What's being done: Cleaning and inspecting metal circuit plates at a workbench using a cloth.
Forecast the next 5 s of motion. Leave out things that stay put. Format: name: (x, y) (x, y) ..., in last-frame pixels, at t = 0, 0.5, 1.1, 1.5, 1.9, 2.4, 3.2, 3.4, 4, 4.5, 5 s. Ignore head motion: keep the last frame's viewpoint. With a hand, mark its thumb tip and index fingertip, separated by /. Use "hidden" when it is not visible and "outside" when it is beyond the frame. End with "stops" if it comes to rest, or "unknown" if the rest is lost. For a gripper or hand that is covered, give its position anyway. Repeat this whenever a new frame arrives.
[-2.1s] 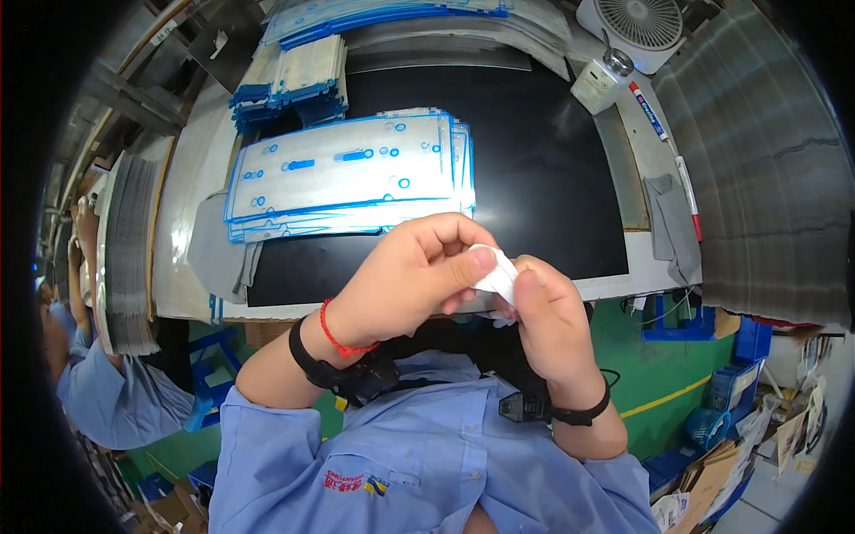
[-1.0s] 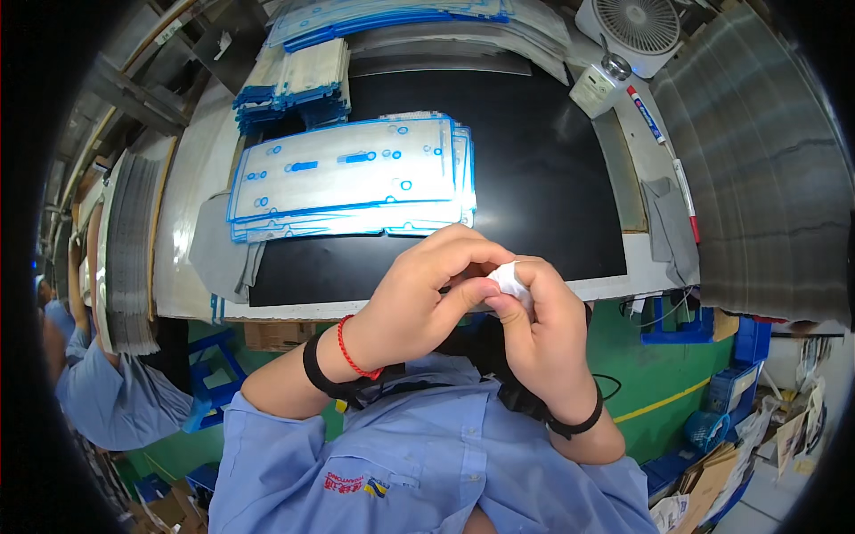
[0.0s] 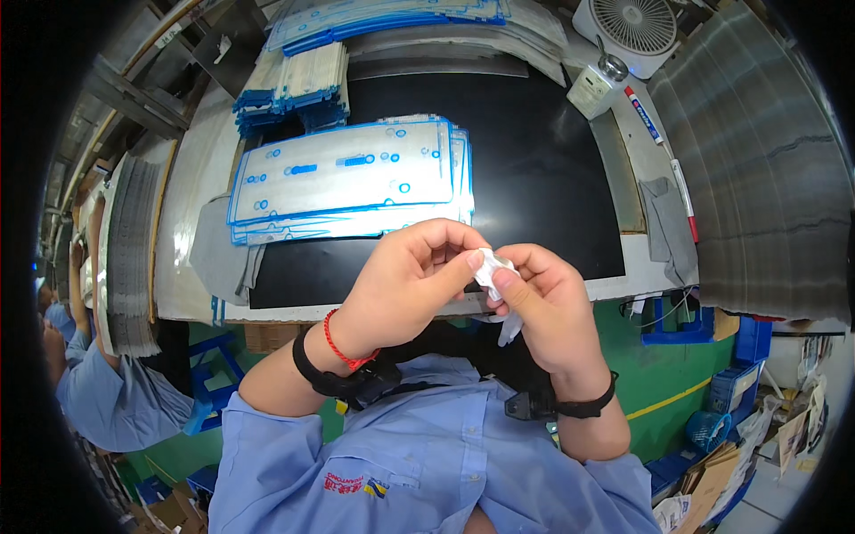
white cleaning cloth: (492, 274) (637, 77) (612, 65) (638, 74) (596, 229) (490, 250) (495, 237) (597, 225) (563, 222) (559, 231) (562, 243)
blue-edged clear circuit sheet: (339, 167) (339, 167) (346, 166) (336, 146) (440, 274) (455, 282) (459, 283) (462, 285) (348, 143) (467, 270) (467, 269)
left hand: (477, 263)/(487, 255) (344, 223)/(359, 174) (335, 228)/(349, 191) (293, 187)/(317, 161) (416, 341)/(444, 320) (439, 348)/(472, 312) (441, 344)/(473, 310) (438, 344)/(467, 310) (308, 275)/(315, 221) (436, 332)/(466, 303) (439, 334)/(467, 303)
right hand: (497, 271)/(484, 259) (641, 81)/(642, 69) (632, 79)/(615, 61) (654, 84)/(641, 66) (616, 240)/(606, 218) (501, 294)/(497, 261) (517, 272)/(510, 245) (597, 251)/(588, 228) (569, 255)/(559, 232) (562, 268)/(552, 244) (574, 271)/(563, 250)

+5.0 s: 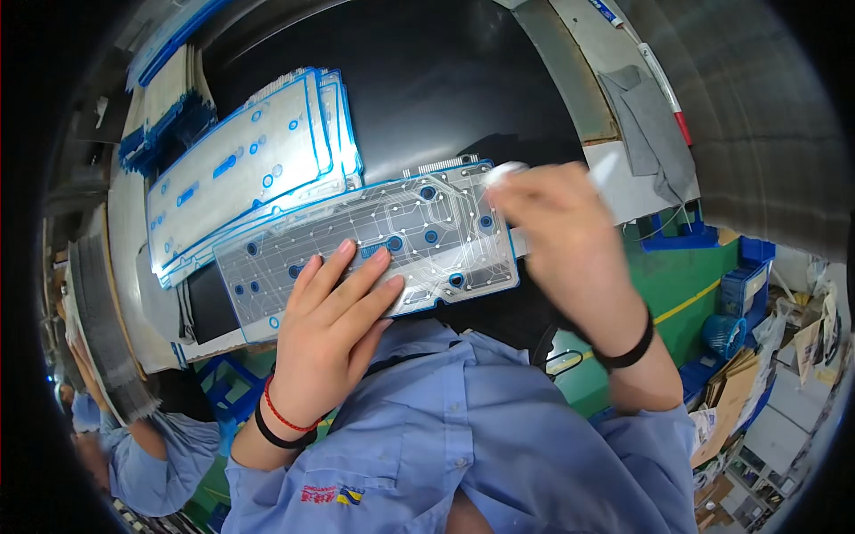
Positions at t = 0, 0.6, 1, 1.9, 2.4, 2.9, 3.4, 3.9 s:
white cleaning cloth: (502, 175) (455, 156) (430, 155) (465, 165) (571, 135) (530, 186) (495, 155) (444, 177)
blue-edged clear circuit sheet: (366, 250) (361, 249) (363, 251) (278, 130) (323, 166) (340, 177) stops
left hand: (376, 321)/(395, 280) (371, 317)/(394, 277) (372, 316)/(395, 277) (224, 83)/(238, 73) (294, 120)/(296, 88) (363, 277)/(373, 201) stops
right hand: (527, 209)/(504, 184) (486, 196)/(459, 175) (461, 189)/(440, 171) (482, 196)/(469, 178) (584, 163)/(565, 140) (451, 236)/(426, 209) (504, 207)/(483, 171) (475, 209)/(441, 194)

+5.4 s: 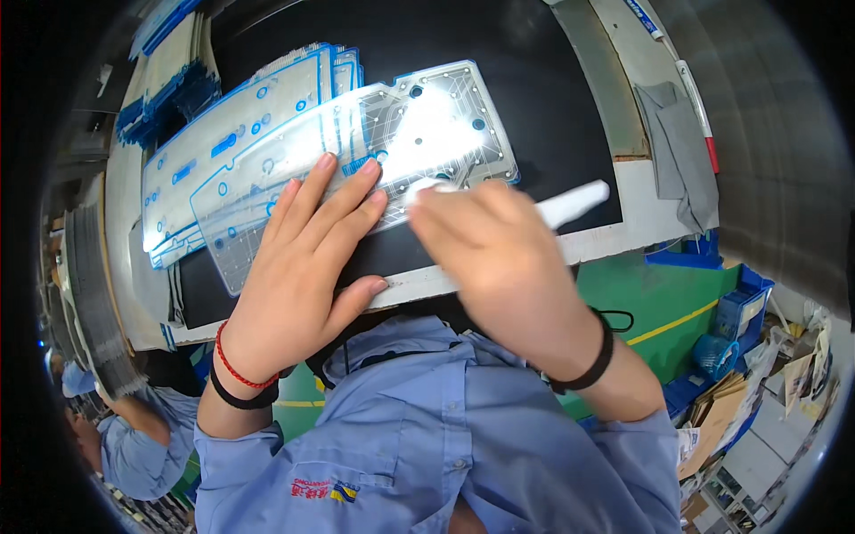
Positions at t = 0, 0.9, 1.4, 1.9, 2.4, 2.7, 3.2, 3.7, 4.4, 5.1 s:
white cleaning cloth: (427, 191) (576, 164) (573, 164) (565, 129) (549, 154) (549, 154) (516, 152) (455, 181) (539, 149) (492, 189)
blue-edged clear circuit sheet: (354, 167) (364, 196) (288, 108) (207, 128) (330, 275) (339, 272) (339, 265) (339, 264) (352, 266) (352, 289)
left hand: (359, 282)/(375, 197) (367, 310)/(382, 229) (168, 271)/(190, 215) (111, 212)/(116, 171) (278, 252)/(277, 197) (380, 329)/(369, 231) (372, 318)/(365, 228) (369, 315)/(362, 227) (416, 313)/(389, 206) (426, 326)/(407, 222)
right hand: (468, 245)/(438, 209) (605, 196)/(576, 168) (600, 195)/(572, 165) (552, 172)/(540, 144) (571, 197)/(545, 160) (576, 192)/(547, 159) (543, 193)/(512, 164) (486, 233)/(463, 199) (564, 187)/(541, 158) (523, 226)/(493, 206)

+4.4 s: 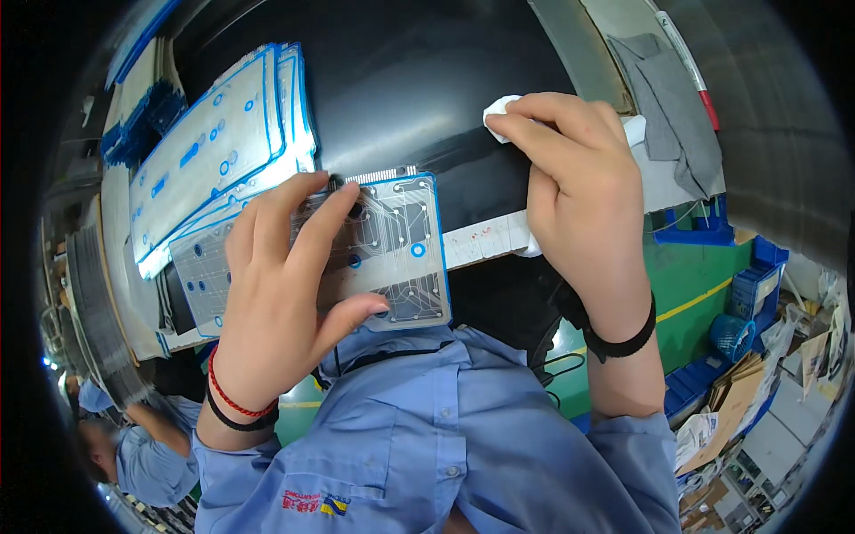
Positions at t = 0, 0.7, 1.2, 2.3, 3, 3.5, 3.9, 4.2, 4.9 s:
white cleaning cloth: (500, 115) (448, 164) (409, 192) (396, 200) (518, 143) (525, 147) (466, 188) (318, 202) (532, 132)
blue-edged clear circuit sheet: (307, 260) (312, 284) (309, 283) hidden (304, 289) (313, 289) (323, 290) stops
left hand: (381, 306)/(341, 194) (397, 320)/(364, 210) (393, 320)/(363, 208) unknown
right hand: (536, 156)/(501, 124) (490, 203)/(449, 182) (453, 256)/(425, 220) (432, 266)/(401, 229) (552, 187)/(515, 156) (567, 184)/(519, 152) (504, 219)/(457, 195) (361, 257)/(329, 226) (568, 167)/(525, 130)

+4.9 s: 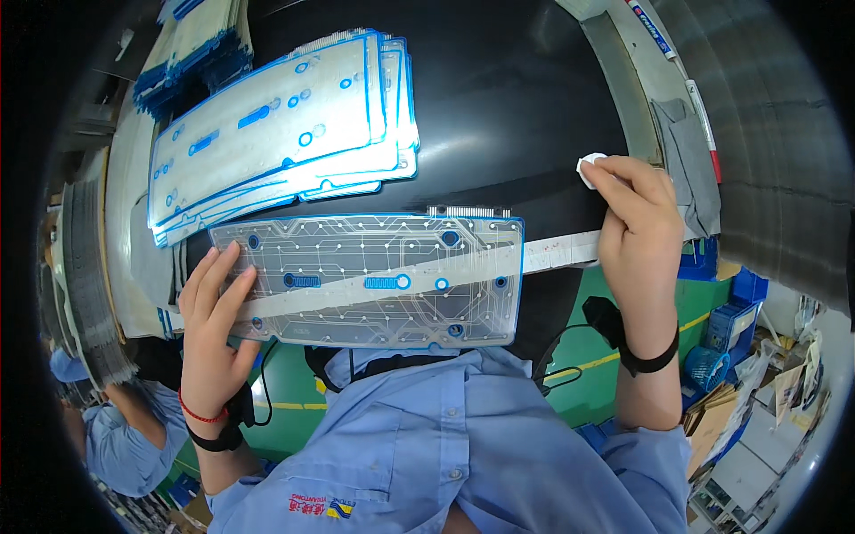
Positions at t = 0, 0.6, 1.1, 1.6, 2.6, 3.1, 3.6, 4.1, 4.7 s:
blue-edged clear circuit sheet: (366, 282) (354, 280) (327, 165) (347, 144) (354, 145) (351, 145) (345, 151) (348, 146) (334, 140)
left hand: (243, 330)/(248, 271) (214, 315)/(212, 268) (177, 167)/(191, 159) (297, 241)/(300, 168) (396, 212)/(405, 181) (407, 222)/(416, 161) (166, 239)/(156, 213) (197, 221)/(214, 223) (201, 213)/(211, 215)

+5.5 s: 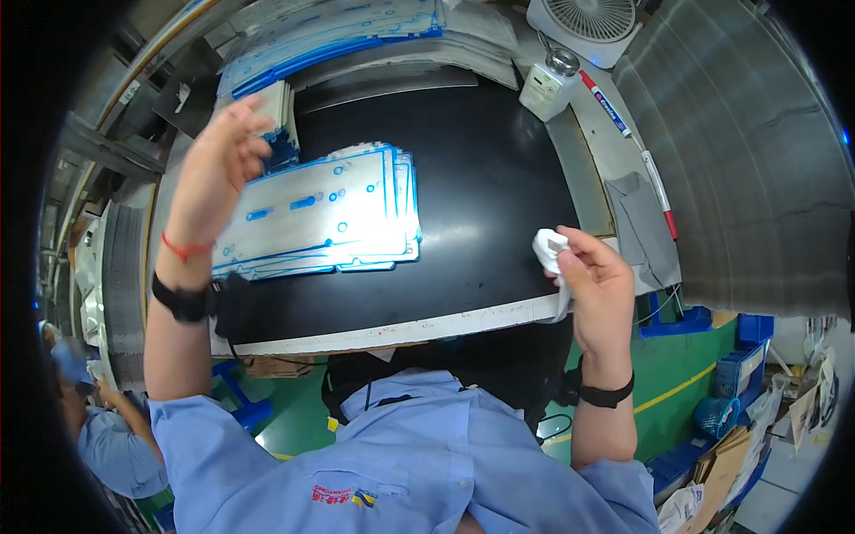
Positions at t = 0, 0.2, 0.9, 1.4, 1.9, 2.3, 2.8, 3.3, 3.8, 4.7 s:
white cleaning cloth: (549, 250) (491, 272) (446, 305) (508, 301) (594, 215) (575, 53) (565, 122) (483, 258) (445, 241) (511, 233)
blue-edged clear circuit sheet: (298, 206) (298, 206) (298, 206) (298, 206) (298, 203) (358, 278) (384, 294) (401, 302) (404, 298) (409, 302)
left hand: (243, 115)/(268, 107) (406, 258)/(427, 235) (444, 246)/(443, 296) (424, 290)/(433, 266) (303, 242)/(311, 205) (372, 331)/(387, 307) (429, 355)/(437, 305) (440, 361)/(457, 310) (433, 358)/(454, 310) (411, 358)/(442, 319)
right hand: (558, 254)/(554, 233) (506, 270)/(494, 251) (468, 306)/(454, 316) (525, 291)/(511, 288) (600, 199)/(595, 183) (592, 70)/(576, 52) (587, 149)/(568, 125) (498, 293)/(490, 271) (466, 287)/(468, 273) (517, 273)/(508, 256)

